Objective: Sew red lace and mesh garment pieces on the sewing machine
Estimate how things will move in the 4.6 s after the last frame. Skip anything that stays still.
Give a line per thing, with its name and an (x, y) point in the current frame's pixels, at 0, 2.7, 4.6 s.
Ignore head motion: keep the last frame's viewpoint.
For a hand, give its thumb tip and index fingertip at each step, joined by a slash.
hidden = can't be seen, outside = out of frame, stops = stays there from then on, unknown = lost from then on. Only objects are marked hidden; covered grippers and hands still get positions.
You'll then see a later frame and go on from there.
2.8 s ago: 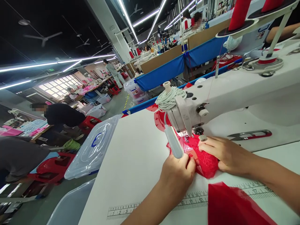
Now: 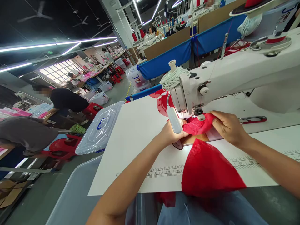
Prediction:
red lace piece with mesh edging: (199, 125) (194, 133) (192, 127)
right hand: (210, 118)/(214, 125) (212, 132)/(206, 137) unknown

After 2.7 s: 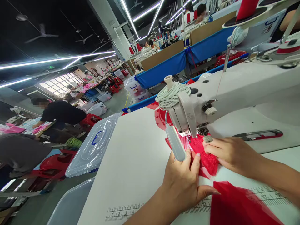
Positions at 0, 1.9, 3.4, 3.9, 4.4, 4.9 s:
red lace piece with mesh edging: (201, 154) (197, 146) (198, 149) (197, 147) (194, 144) (192, 140)
left hand: (226, 194)/(199, 154) (193, 158)/(196, 156) (231, 202)/(201, 165) (224, 189)/(197, 154) (223, 184)/(194, 149) (228, 189)/(199, 156)

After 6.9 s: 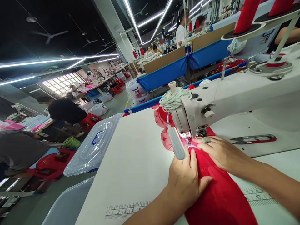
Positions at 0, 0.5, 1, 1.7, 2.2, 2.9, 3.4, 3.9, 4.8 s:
red lace piece with mesh edging: (184, 139) (183, 138) (167, 137) (167, 148) (166, 149) (173, 159) (176, 160) (177, 162) (177, 156)
left hand: (216, 177)/(196, 153) (204, 171)/(196, 153) (176, 152)/(173, 143) (167, 143)/(162, 146) (161, 140)/(161, 138) (170, 152)/(177, 155) (176, 160)/(177, 157) (177, 159)/(179, 150) (173, 156)/(175, 143)
right hand: (208, 148)/(196, 148) (208, 147)/(195, 147) (213, 150)/(198, 153) (177, 171)/(168, 171) (176, 173)/(178, 179) (186, 155)/(190, 162) (188, 153)/(193, 159) (190, 151)/(196, 157) (193, 151)/(194, 157)

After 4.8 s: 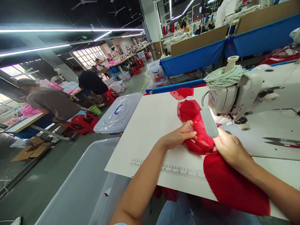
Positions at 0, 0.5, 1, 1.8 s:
red lace piece with mesh edging: (199, 136) (196, 132) (185, 121) (184, 119)
left hand: (198, 134)/(198, 125) (196, 123)/(196, 124) (173, 115)/(180, 109) (169, 116)/(175, 111)
right hand: (216, 136)/(217, 140) (204, 140)/(206, 146) (200, 147)/(197, 150) (200, 146)/(196, 149)

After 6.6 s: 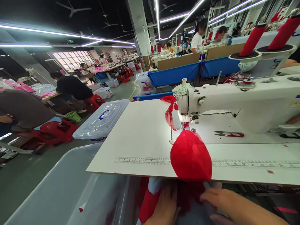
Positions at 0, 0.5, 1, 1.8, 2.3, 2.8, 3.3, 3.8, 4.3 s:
red petal-shaped lace and mesh panel: (191, 157) (192, 153) (204, 153) (187, 150) (186, 147) (192, 158) stops
left hand: (179, 213)/(180, 188) (178, 172)/(177, 181) (188, 143)/(187, 152) (182, 142)/(185, 142) (180, 146)/(171, 148) (188, 140)/(187, 145) (191, 137)/(184, 143) (188, 140)/(183, 143) (182, 144)/(186, 143)

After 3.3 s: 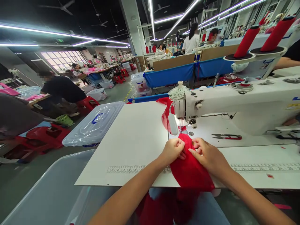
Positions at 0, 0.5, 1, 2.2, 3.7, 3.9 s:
red petal-shaped lace and mesh panel: (190, 164) (190, 165) (192, 165) (195, 172) stops
left hand: (189, 142)/(182, 149) (186, 146)/(181, 148) (180, 149)/(185, 149) (179, 144)/(179, 145) (179, 144)/(178, 141) (179, 143)/(179, 141)
right hand: (192, 149)/(192, 147) (188, 140)/(187, 137) (194, 137)/(189, 137) (193, 145)/(181, 143) (195, 141)/(185, 139) (195, 142)/(184, 140)

